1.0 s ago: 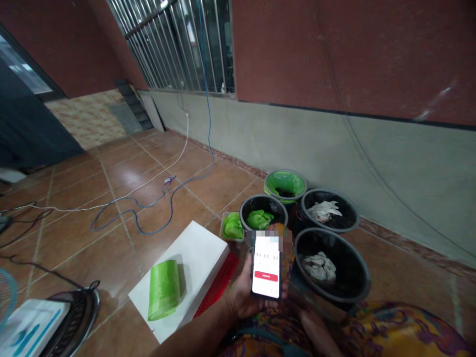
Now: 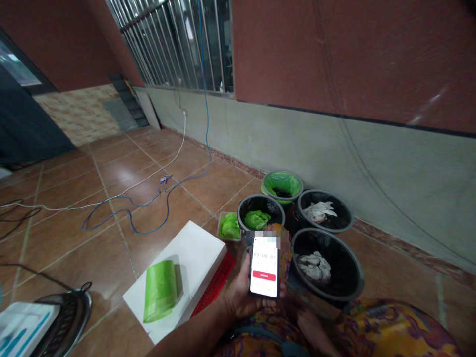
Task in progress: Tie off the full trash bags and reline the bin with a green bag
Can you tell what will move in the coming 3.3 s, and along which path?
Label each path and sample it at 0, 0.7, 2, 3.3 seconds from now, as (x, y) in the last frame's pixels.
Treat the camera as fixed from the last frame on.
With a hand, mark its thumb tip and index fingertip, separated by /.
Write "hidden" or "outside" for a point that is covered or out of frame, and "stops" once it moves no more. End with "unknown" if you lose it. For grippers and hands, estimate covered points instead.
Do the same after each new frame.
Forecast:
smartphone: (265, 266) (263, 265) (205, 260) (201, 264)
left hand: (250, 254)/(283, 272) (247, 255)/(281, 273) (195, 260)/(214, 261) (188, 275)/(210, 272)
right hand: (284, 304)/(278, 304) (284, 303)/(278, 302) (213, 263)/(214, 270) (210, 264)/(213, 268)

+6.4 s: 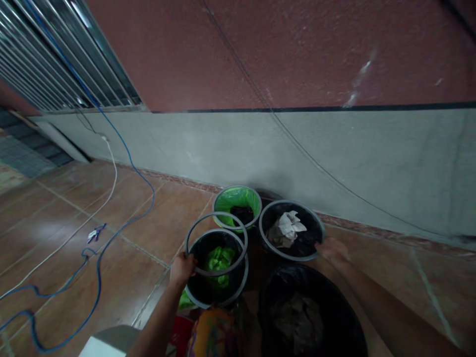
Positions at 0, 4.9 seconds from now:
grey plastic bin rim ring: (216, 244) (256, 233)
left hand: (193, 256)/(195, 259) (268, 280)/(269, 282)

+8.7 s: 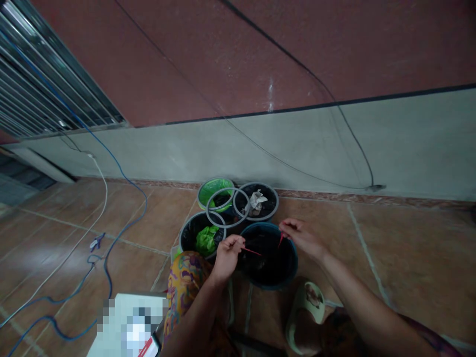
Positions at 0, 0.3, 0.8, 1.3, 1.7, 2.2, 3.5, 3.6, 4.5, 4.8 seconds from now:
left hand: (243, 240)/(245, 245) (251, 237)/(252, 242) (262, 224)/(265, 226) (268, 228)/(268, 224) (261, 229)/(263, 234) (277, 249)/(285, 250) (273, 241)/(273, 240) (272, 239)/(272, 240) (258, 239)/(258, 243) (265, 230)/(266, 237)
right hand: (278, 225)/(278, 230) (274, 225)/(274, 231) (272, 225)/(271, 226) (270, 221)/(269, 228) (278, 222)/(278, 226) (267, 211)/(268, 216) (269, 240)/(262, 237) (269, 239)/(263, 236) unknown

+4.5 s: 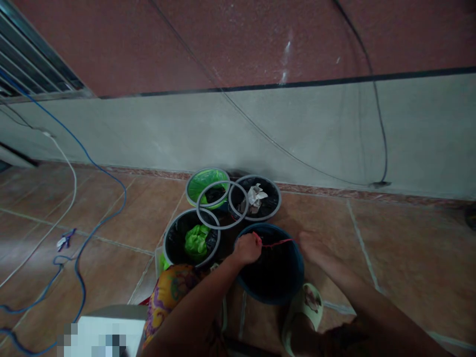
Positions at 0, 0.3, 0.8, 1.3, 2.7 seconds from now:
left hand: (258, 244)/(258, 248) (269, 235)/(269, 244) (274, 247)/(277, 250) (271, 246)/(272, 248) (266, 245)/(267, 248)

